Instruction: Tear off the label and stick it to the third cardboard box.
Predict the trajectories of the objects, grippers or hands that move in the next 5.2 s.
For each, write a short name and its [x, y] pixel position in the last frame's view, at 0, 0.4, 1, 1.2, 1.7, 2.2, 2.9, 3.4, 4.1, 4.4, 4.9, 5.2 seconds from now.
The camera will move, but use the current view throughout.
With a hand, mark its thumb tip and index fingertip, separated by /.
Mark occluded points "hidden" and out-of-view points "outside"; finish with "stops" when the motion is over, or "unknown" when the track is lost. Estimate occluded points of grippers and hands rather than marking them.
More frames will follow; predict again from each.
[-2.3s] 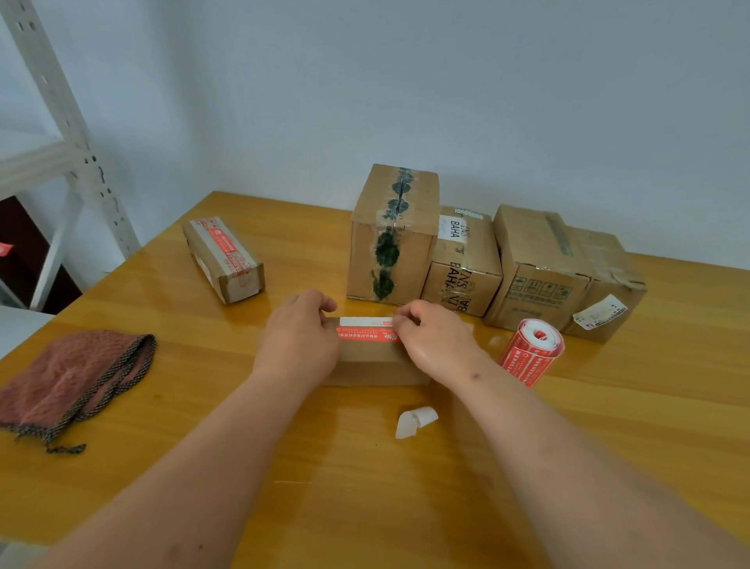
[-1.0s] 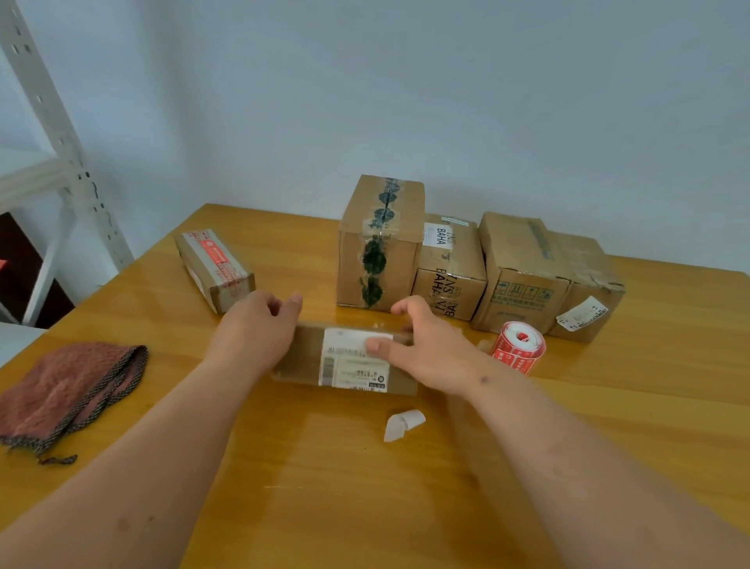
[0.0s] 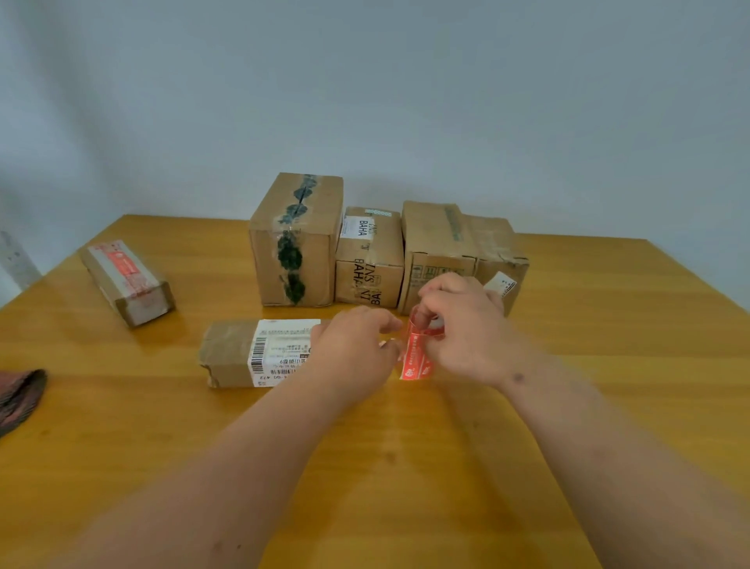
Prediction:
red sticker label: hidden hidden hidden [394, 349] [382, 356] [377, 359] [378, 353] [377, 350] [382, 335] [381, 340] [383, 332] [385, 327]
left hand: [401, 332]/[403, 316] [405, 336]/[414, 330] [428, 328]/[417, 345] [408, 325]/[402, 332] [400, 325]/[393, 347] [391, 326]/[389, 350] [386, 316]/[388, 339] [393, 321]/[390, 342] [397, 323]/[393, 333] [395, 323]/[393, 340] [393, 315]/[392, 331] [402, 327]/[395, 338]
right hand: [415, 339]/[415, 330] [419, 345]/[412, 321] [428, 316]/[418, 312] [414, 329]/[412, 325] [391, 335]/[399, 335] [391, 343]/[404, 343] [384, 343]/[392, 330] [385, 344]/[395, 337] [385, 332]/[393, 332] [386, 337]/[391, 333] [379, 339]/[398, 327] [378, 343]/[389, 335]

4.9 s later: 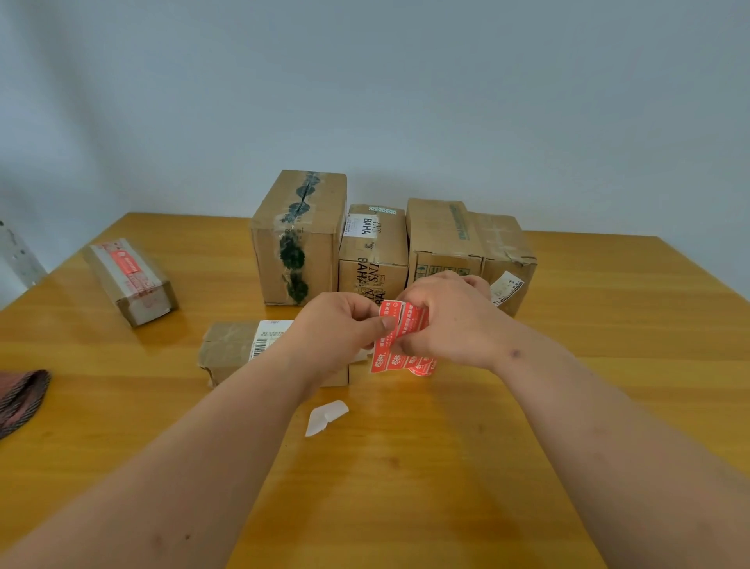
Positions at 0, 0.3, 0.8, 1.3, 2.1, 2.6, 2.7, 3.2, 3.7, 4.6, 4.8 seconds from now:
red sticker label: [386, 334] [388, 329] [385, 332] [378, 332] [374, 320] [369, 318] [369, 324] [346, 336] [335, 337] stops
left hand: [397, 317]/[395, 333] [405, 329]/[398, 340] [396, 313]/[391, 333] [391, 322]/[387, 332] [386, 322]/[381, 326] [378, 331]/[374, 330] [378, 340]/[374, 338] [361, 298]/[351, 296] [351, 300]/[349, 304] [353, 302]/[358, 304] [349, 300]/[355, 303]
right hand: [382, 341]/[402, 328] [381, 345]/[392, 337] [382, 352]/[404, 347] [387, 346]/[396, 341] [385, 347]/[390, 342] [369, 300]/[374, 293] [377, 279]/[380, 293] [366, 291]/[370, 316] [363, 298]/[360, 320] [352, 297]/[351, 316] [350, 297]/[348, 316]

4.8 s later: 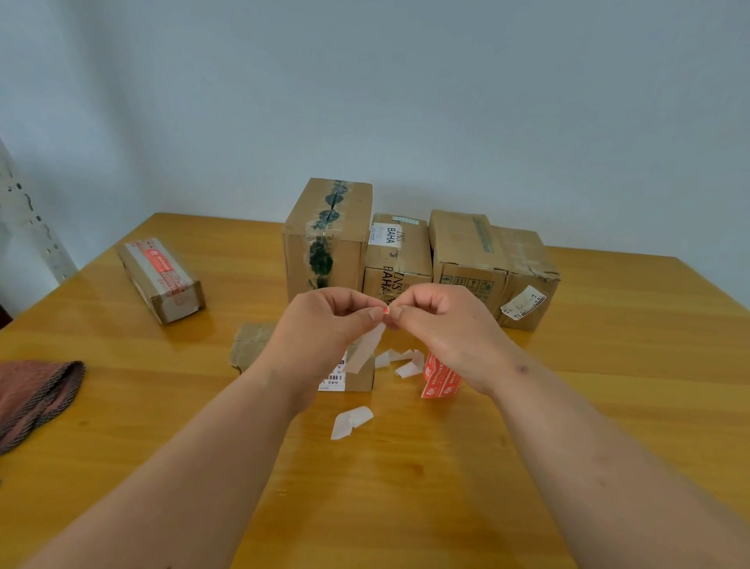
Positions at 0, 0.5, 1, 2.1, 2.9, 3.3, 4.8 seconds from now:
red sticker label: [367, 344] [367, 345] [392, 311] [364, 308] [313, 323] [308, 337] [315, 344]
white backing paper strip: hidden hidden [364, 304] [365, 432] stops
left hand: [382, 307]/[388, 311] [388, 311]/[389, 313] [341, 278]/[351, 282] [336, 290]/[353, 297] [292, 320]/[294, 304] [285, 324]/[286, 299] [303, 320]/[287, 309]
right hand: [384, 304]/[382, 323] [387, 306]/[385, 323] [412, 314]/[415, 330] [384, 305]/[379, 292] [330, 311]/[332, 304] [326, 323]/[324, 325] [326, 316]/[337, 314]

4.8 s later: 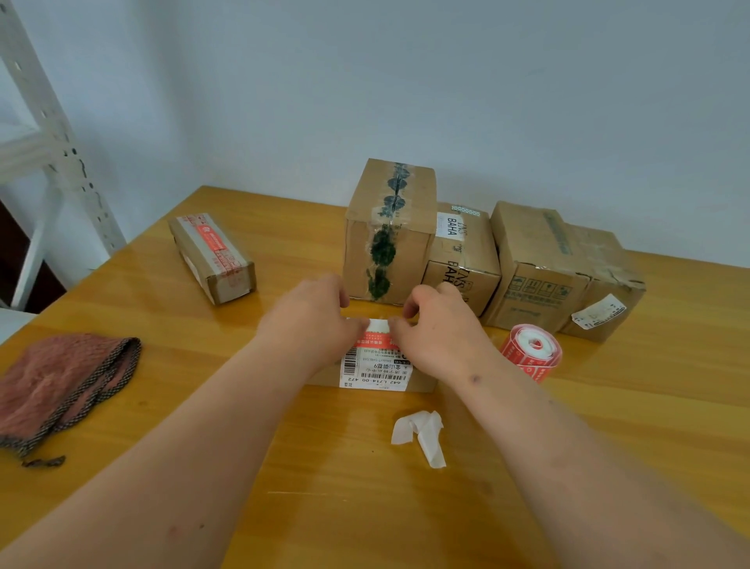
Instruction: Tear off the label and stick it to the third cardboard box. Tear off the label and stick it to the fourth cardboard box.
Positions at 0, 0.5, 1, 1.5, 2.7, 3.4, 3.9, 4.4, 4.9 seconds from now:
small cardboard box with white barcode label: [371, 357] [371, 357] [371, 357] [366, 353] [301, 313] [287, 267] stops
narrow cardboard box with tape and red sticker: [212, 258] [212, 258] [212, 258] [212, 258] [212, 258] [243, 234] [245, 248] stops
roll of red labels: [531, 354] [531, 354] [531, 354] [531, 354] [531, 354] [531, 354] [531, 354] [538, 364] [535, 374]
red sticker label: [375, 340] [377, 340] [377, 340] [371, 336] [297, 298] [286, 252] stops
left hand: [365, 314]/[348, 301] [360, 333]/[352, 299] [339, 316]/[342, 294] [359, 335]/[353, 309] [280, 299]/[262, 274] [289, 262]/[257, 232] [404, 292]/[403, 278] [534, 378]/[538, 384] [522, 357]/[525, 372]
right hand: [390, 312]/[401, 311] [391, 334]/[400, 315] [408, 313]/[403, 312] [383, 364]/[393, 311] [302, 347]/[297, 303] [290, 294]/[293, 239] [460, 295]/[442, 281] [537, 383]/[525, 370] [518, 368]/[525, 368]

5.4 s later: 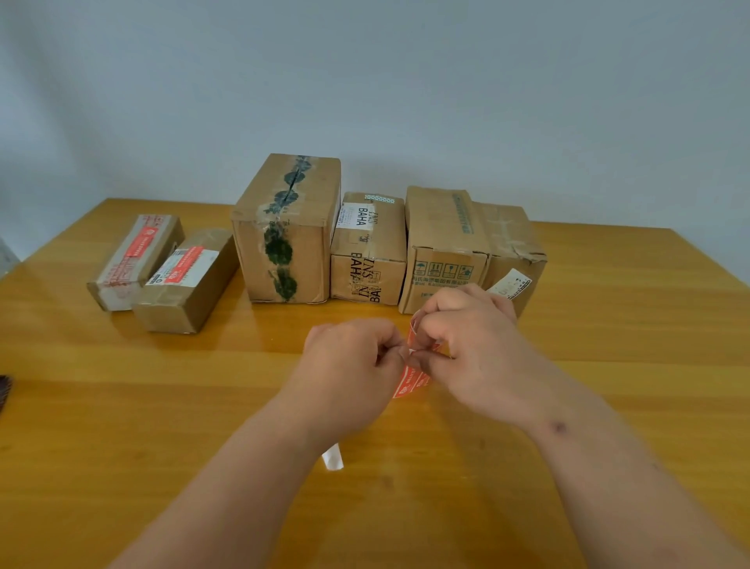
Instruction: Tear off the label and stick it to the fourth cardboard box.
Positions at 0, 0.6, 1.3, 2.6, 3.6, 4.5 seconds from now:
red sticker label: [403, 375] [402, 376] [399, 374] [391, 355] [393, 348] [394, 348]
left hand: [403, 342]/[407, 363] [401, 341]/[405, 365] [404, 343]/[406, 366] [406, 327]/[403, 355] [402, 326]/[409, 346] [401, 327]/[403, 344]
right hand: [404, 356]/[414, 357] [403, 363]/[434, 369] [405, 366]/[434, 370] [403, 354]/[423, 361] [400, 354]/[407, 348] [398, 359]/[403, 340]

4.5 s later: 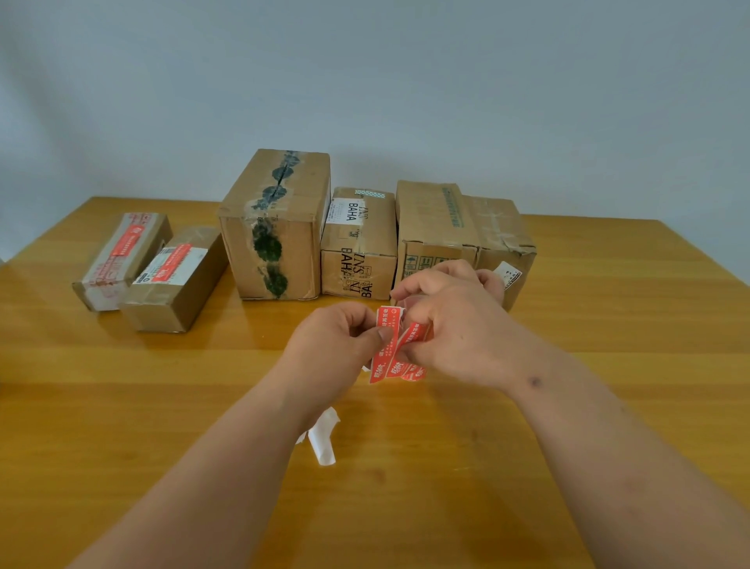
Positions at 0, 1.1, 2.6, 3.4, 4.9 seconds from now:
roll of red labels: [412, 355] [414, 354] [413, 330] stops
red sticker label: [384, 343] [385, 333] [331, 321] [314, 334] [348, 324]
left hand: [391, 321]/[393, 338] [395, 340]/[390, 347] [344, 333]/[334, 335] [300, 389]/[296, 353] [328, 395]/[325, 417]
right hand: [389, 353]/[394, 334] [391, 346]/[393, 329] [336, 346]/[352, 364] [305, 362]/[311, 380] [395, 302]/[380, 319]

